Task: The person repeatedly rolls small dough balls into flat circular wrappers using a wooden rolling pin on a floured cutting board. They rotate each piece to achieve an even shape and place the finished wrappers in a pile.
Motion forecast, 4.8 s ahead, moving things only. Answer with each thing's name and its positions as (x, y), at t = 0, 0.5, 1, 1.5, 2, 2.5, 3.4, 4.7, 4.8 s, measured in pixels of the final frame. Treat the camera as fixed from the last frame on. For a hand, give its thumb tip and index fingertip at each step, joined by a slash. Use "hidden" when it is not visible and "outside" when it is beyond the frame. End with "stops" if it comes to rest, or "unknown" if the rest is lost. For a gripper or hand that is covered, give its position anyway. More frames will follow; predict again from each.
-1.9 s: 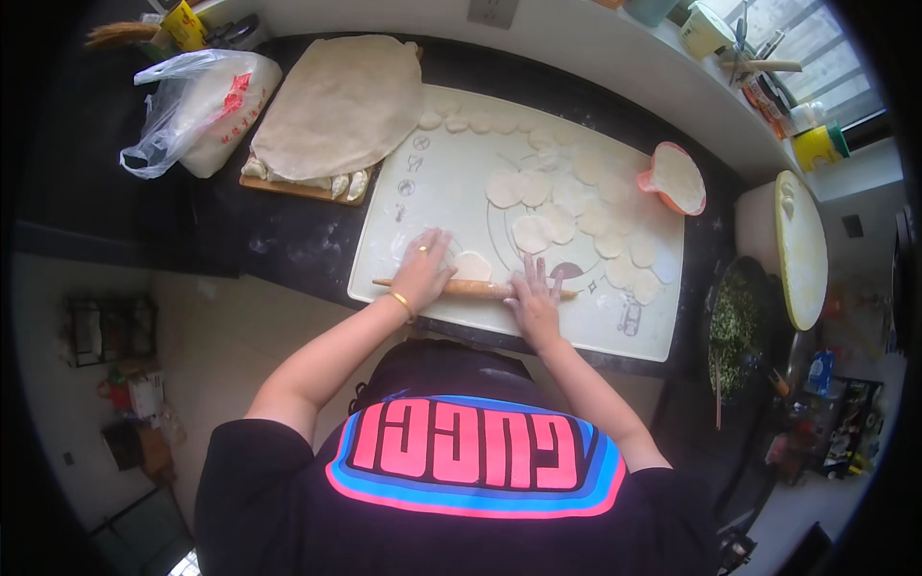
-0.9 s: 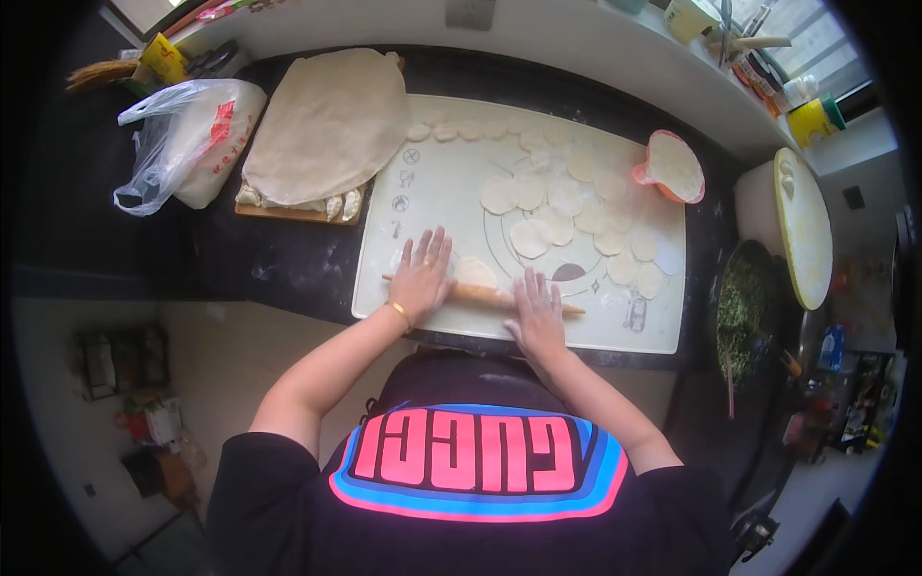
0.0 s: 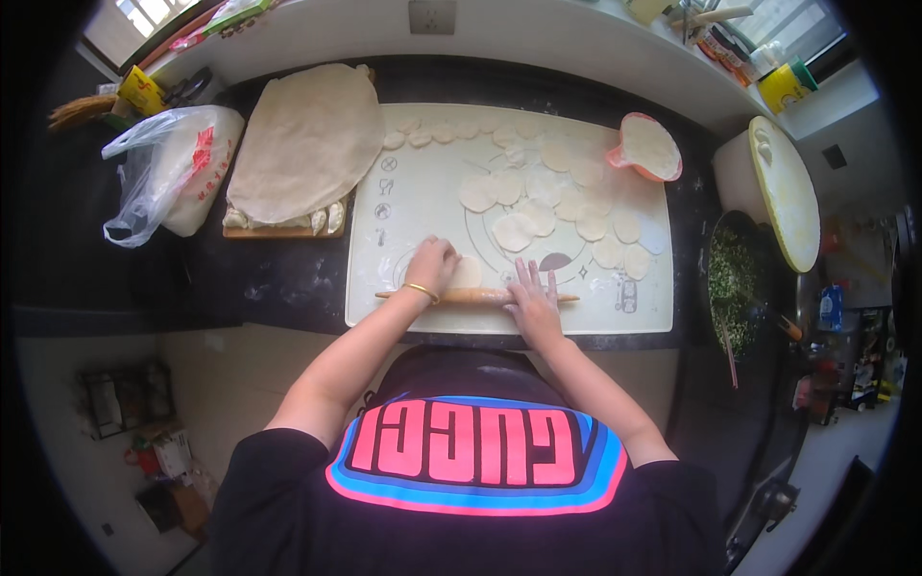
wooden rolling pin: (477, 297) (477, 297) (504, 315) (503, 320) (503, 312) (470, 296) (468, 279) (443, 264) (445, 284)
round dough wrapper: (464, 272) (467, 271) (549, 256) (564, 241) stops
round dough wrapper: (444, 134) (444, 134) (444, 134) (448, 178) (453, 227) (458, 278) (459, 269) (444, 281) (441, 272)
left hand: (456, 258)/(450, 250) (454, 276)/(456, 245) (547, 249)/(542, 243) (449, 156)/(442, 127) (474, 284)/(455, 262) (425, 301)/(409, 261) (423, 274)/(406, 240) (405, 241)/(388, 203) (401, 273)/(391, 233)
right hand: (506, 309)/(511, 290) (498, 304)/(500, 291) (527, 327)/(533, 308) (525, 333)/(530, 312) (530, 325)/(535, 305) (508, 325)/(511, 279) (497, 295)/(497, 267) (466, 261)/(489, 216) (463, 295)/(480, 248)

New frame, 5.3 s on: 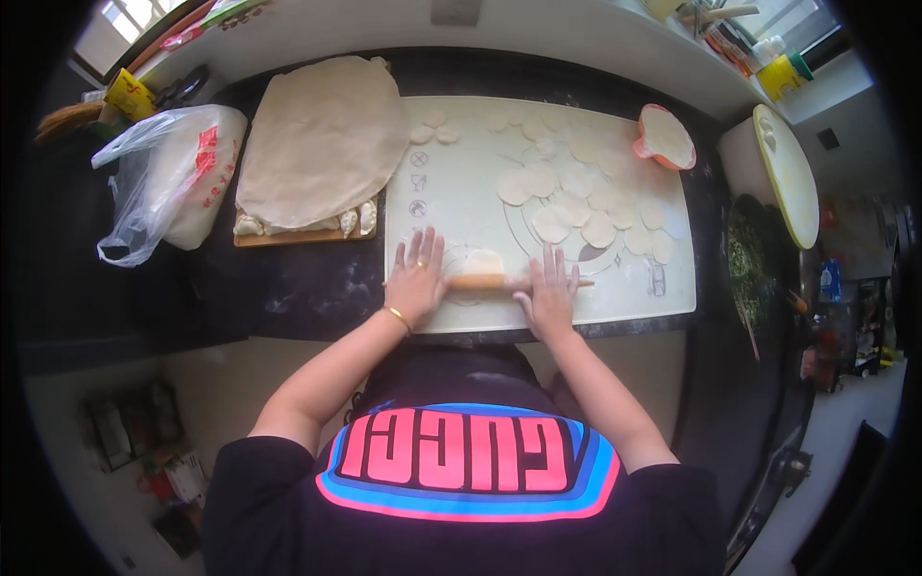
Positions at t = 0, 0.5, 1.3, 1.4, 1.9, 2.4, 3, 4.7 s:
wooden rolling pin: (488, 284) (495, 293) (486, 264) (486, 249) (483, 293) (497, 297) (488, 290) (505, 270)
round dough wrapper: (483, 266) (486, 268) (477, 274) (475, 270) (480, 270) (479, 251) (492, 168) (492, 168)
round dough wrapper: (447, 134) (447, 134) (447, 134) (447, 134) (447, 134) (447, 134) (445, 123) (501, 270)
left hand: (446, 281)/(435, 237) (478, 265)/(482, 234) (446, 242)/(438, 203) (449, 217)/(438, 180) (471, 272)/(474, 234) (476, 239)/(469, 237) (450, 142)/(450, 126) (463, 264)/(446, 227)
right hand: (516, 290)/(533, 256) (529, 298)/(533, 286) (518, 268)/(527, 246) (520, 245)/(532, 220) (510, 310)/(514, 287) (525, 304)/(523, 286) (509, 293)/(509, 270) (536, 279)/(556, 239)

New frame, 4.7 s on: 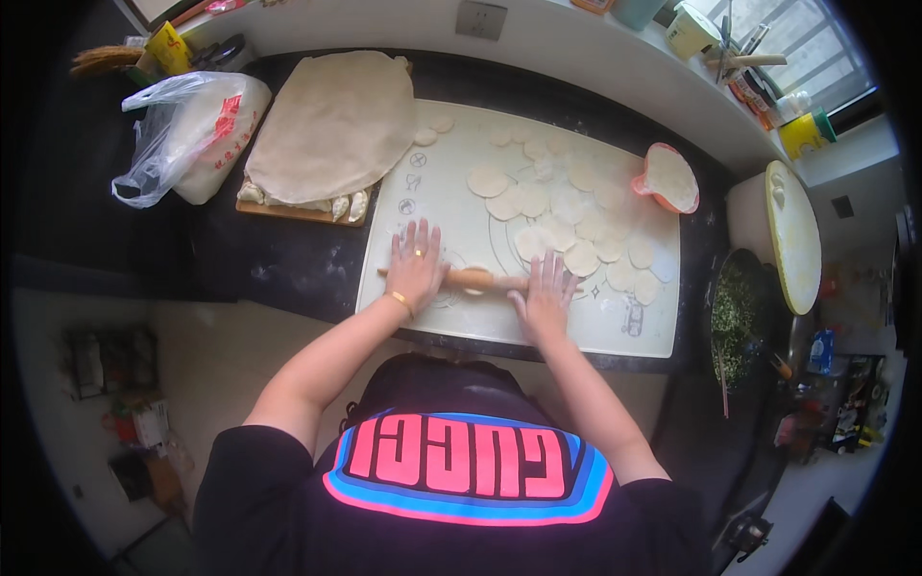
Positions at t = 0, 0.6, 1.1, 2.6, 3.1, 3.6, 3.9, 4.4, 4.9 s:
wooden rolling pin: (481, 281) (487, 297) (477, 288) (485, 303) (462, 282) (464, 294) (479, 313) (483, 300) (478, 305)
round dough wrapper: (474, 279) (471, 284) (466, 284) (441, 279) (436, 275) (436, 270) (446, 276) (463, 284) (464, 286)
left hand: (442, 267)/(433, 229) (458, 275)/(453, 269) (434, 276)/(421, 234) (426, 274)/(429, 263) (411, 257)/(402, 224) (434, 276)/(435, 251) (447, 278)/(446, 266) (430, 281)/(427, 250) (436, 281)/(435, 252)
right hand: (511, 295)/(537, 260) (512, 307)/(520, 292) (515, 296)/(537, 259) (522, 314)/(524, 298) (493, 281)/(502, 259) (491, 310)/(497, 293) (509, 326)/(514, 310) (512, 318)/(520, 302) (499, 330)/(503, 303)

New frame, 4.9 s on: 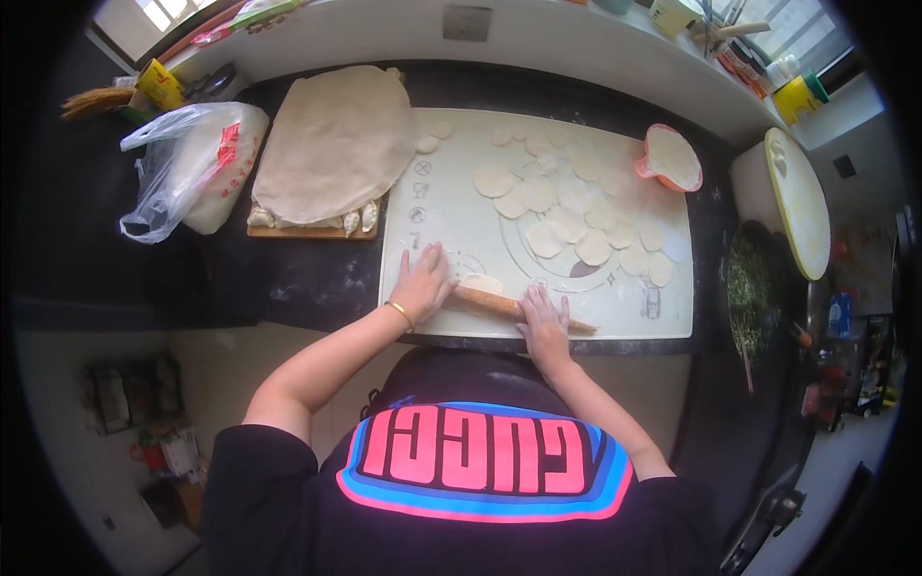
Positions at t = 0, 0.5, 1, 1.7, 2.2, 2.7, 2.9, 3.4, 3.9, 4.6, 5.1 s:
wooden rolling pin: (497, 304) (501, 312) (496, 305) (499, 304) (524, 310) (491, 292) (492, 284) (482, 277) (484, 303) stops
round dough wrapper: (481, 287) (489, 286) (505, 208) stops
round dough wrapper: (426, 144) (426, 144) (426, 144) (481, 261) (481, 275) (481, 288) (481, 290) (476, 291) (476, 291) (486, 293) (476, 286)
left hand: (452, 285)/(449, 256) (483, 276)/(484, 266) (483, 188)/(478, 178) (478, 276)/(479, 243) (489, 292)/(495, 267) (450, 302)/(432, 264) (447, 276)/(427, 239) (432, 276)/(412, 238) (431, 301)/(414, 263) (492, 293)/(488, 279) (453, 289)/(445, 252)
right hand: (520, 326)/(521, 299) (525, 321)/(525, 304) (514, 316)/(515, 294) (516, 316)/(517, 292) (543, 318)/(543, 296) (518, 306)/(519, 271) (532, 294)/(546, 250) (512, 290)/(532, 245) (505, 328)/(521, 280) (523, 315)/(526, 298) (519, 307)/(528, 279)

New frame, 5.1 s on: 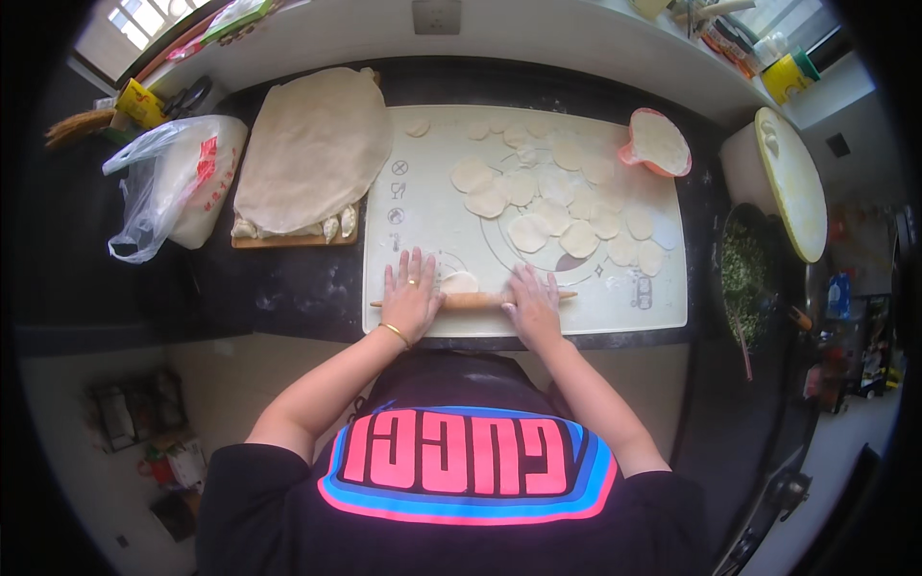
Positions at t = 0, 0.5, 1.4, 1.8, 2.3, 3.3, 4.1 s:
wooden rolling pin: (474, 301) (468, 270) (471, 307) (468, 301) (473, 275) (479, 314) (478, 312)
round dough wrapper: (460, 285) (457, 281) (454, 292) (454, 296) (456, 298) (459, 288) (523, 226)
left hand: (438, 288)/(428, 251) (431, 248)/(411, 212) (422, 289)/(412, 257) (420, 280)/(409, 242) unknown
right hand: (506, 304)/(514, 275) (492, 256)/(512, 220) (495, 315)/(504, 294) (485, 316)/(499, 276) (494, 277)/(518, 244) (509, 321)/(514, 305) (508, 326)/(514, 305)

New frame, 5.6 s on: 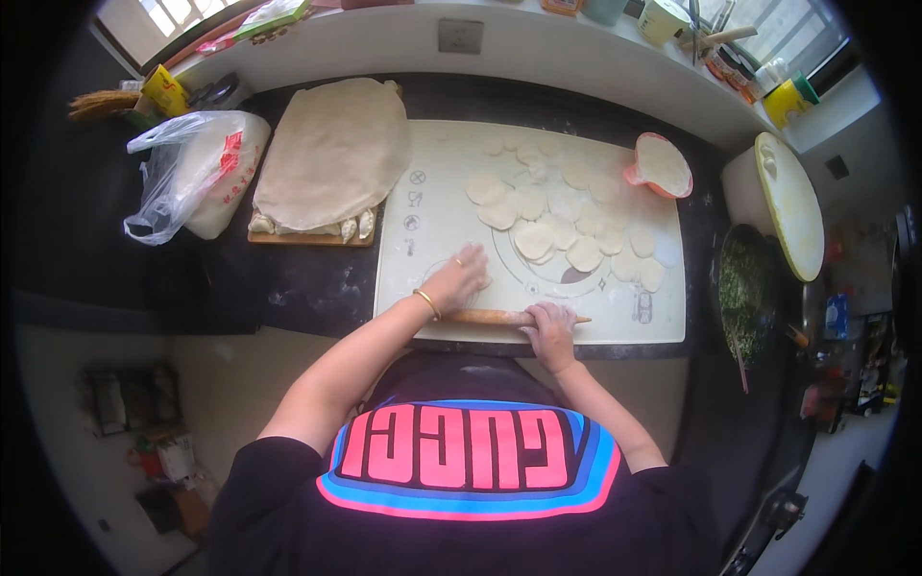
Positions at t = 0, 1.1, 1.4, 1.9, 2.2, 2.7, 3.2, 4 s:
wooden rolling pin: (491, 317) (481, 295) (487, 314) (520, 314) (526, 325) (479, 279) (485, 273) (490, 294)
round dough wrapper: (473, 276) (472, 282) (476, 285) (457, 230) (464, 251) (475, 288) (480, 287) (484, 284)
left hand: (477, 281)/(477, 249) (438, 293)/(420, 260) (478, 290)/(479, 272) (460, 245)/(458, 211) (478, 303)/(493, 267) (442, 276)/(422, 240) (455, 283)/(439, 244) (455, 303)/(448, 259)
right hand: (524, 330)/(529, 311) (513, 301)/(522, 273) (519, 317)/(521, 302) (558, 334)/(567, 317) (571, 331)/(577, 315) (515, 277)/(521, 248) (517, 276)/(534, 237) (525, 317)/(541, 281)

